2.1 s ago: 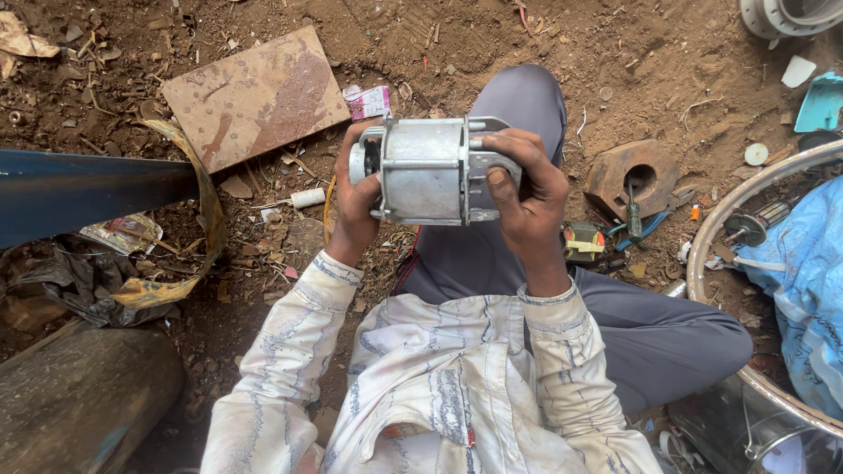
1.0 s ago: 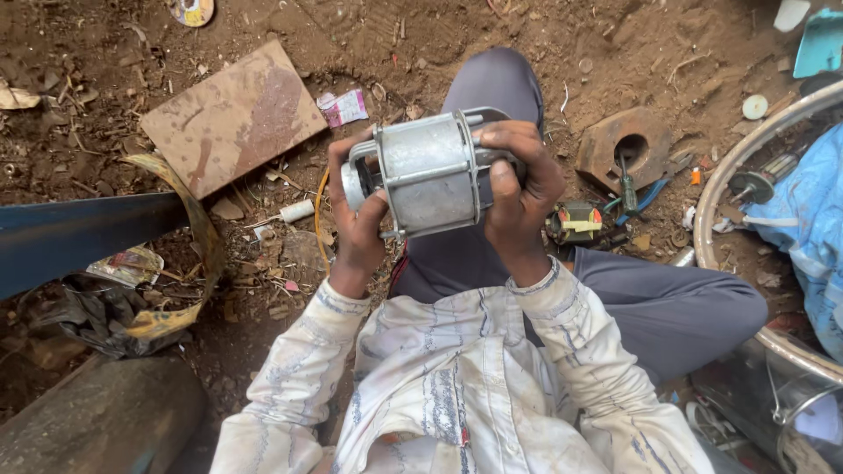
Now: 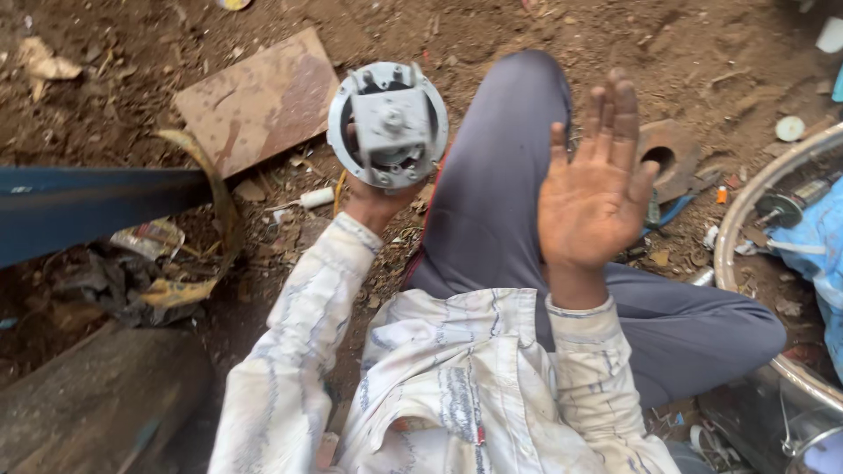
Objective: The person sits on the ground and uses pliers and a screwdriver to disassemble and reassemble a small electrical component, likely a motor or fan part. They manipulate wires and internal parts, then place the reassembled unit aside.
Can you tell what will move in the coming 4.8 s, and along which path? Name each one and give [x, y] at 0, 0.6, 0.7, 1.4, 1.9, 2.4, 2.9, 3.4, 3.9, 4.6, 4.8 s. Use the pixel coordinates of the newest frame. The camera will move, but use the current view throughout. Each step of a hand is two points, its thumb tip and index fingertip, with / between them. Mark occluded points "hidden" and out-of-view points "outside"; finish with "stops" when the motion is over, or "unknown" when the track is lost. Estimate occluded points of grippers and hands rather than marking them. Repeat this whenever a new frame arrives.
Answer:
silver cylindrical motor housing: [387, 125] [280, 116] [256, 123] [249, 138] [223, 140] [229, 103] stops
green-handled screwdriver: [652, 206] [652, 206] [652, 206] [652, 206] [652, 206] [652, 206] [652, 206] [652, 206] [660, 211] [718, 245] [729, 253]
left hand: [348, 125]/[406, 103] [239, 144]/[262, 127] [230, 158]/[248, 142] [235, 189]/[252, 170] [226, 187]/[246, 160] [281, 213]/[266, 211] [383, 312]/[376, 297] [347, 337]/[337, 325] [339, 330]/[328, 321] [366, 280]/[349, 277] [373, 254]/[356, 237]
right hand: [656, 165]/[626, 96] [581, 188]/[555, 151] [564, 192]/[539, 159] [520, 202]/[496, 177] [510, 210]/[488, 184] [556, 224]/[535, 197] [817, 290]/[811, 277] [698, 247]/[704, 237] [670, 222]/[654, 227] [734, 255]/[716, 255] [720, 262]/[704, 259]

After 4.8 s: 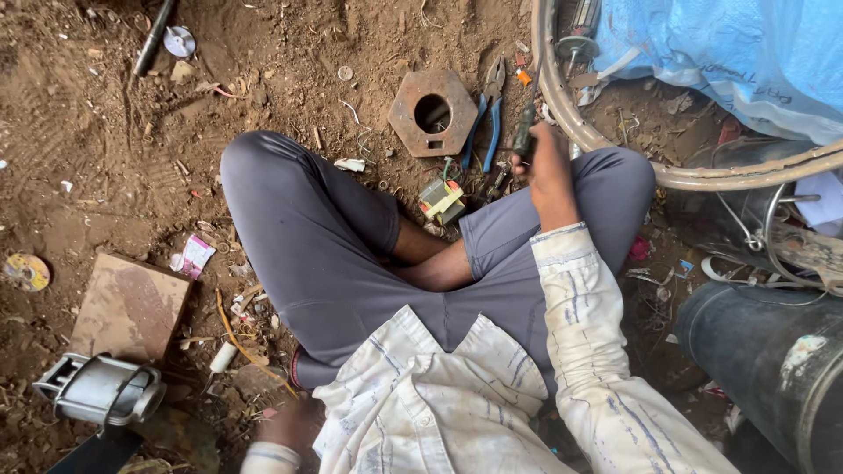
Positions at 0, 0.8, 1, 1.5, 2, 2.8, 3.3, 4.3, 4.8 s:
green-handled screwdriver: [527, 118] [507, 135] [511, 136] [506, 150] [469, 154] [473, 135] [511, 164] [521, 178] [522, 160]
small motor stator with yellow insulation: [441, 200] [461, 197] [459, 196] [435, 168] [427, 124] [429, 119] [419, 125] [430, 139] [426, 127]
left hand: [300, 383]/[279, 382] [469, 220]/[446, 171] [462, 215]/[450, 162] [421, 175]/[450, 135] [416, 142]/[446, 112] [455, 144]/[412, 73] [441, 149]/[411, 90] [436, 153]/[416, 95] [431, 156]/[413, 94]
right hand: [531, 130]/[520, 137] [519, 118]/[510, 146] [518, 112]/[511, 128] [510, 122]/[496, 124] [472, 150]/[462, 145] [455, 120]/[455, 98] [444, 143]/[446, 134] [463, 150]/[461, 140] [438, 141]/[444, 139]

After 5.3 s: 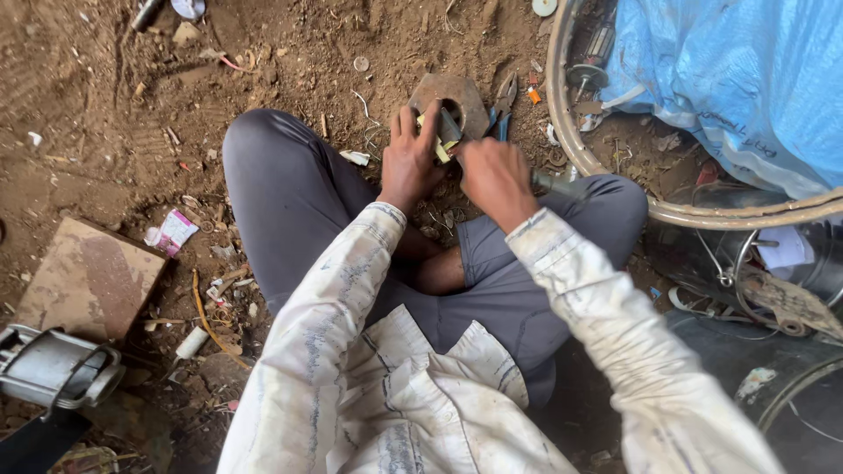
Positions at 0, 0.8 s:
right hand: [470, 171]/[476, 173] [463, 151]/[467, 149]

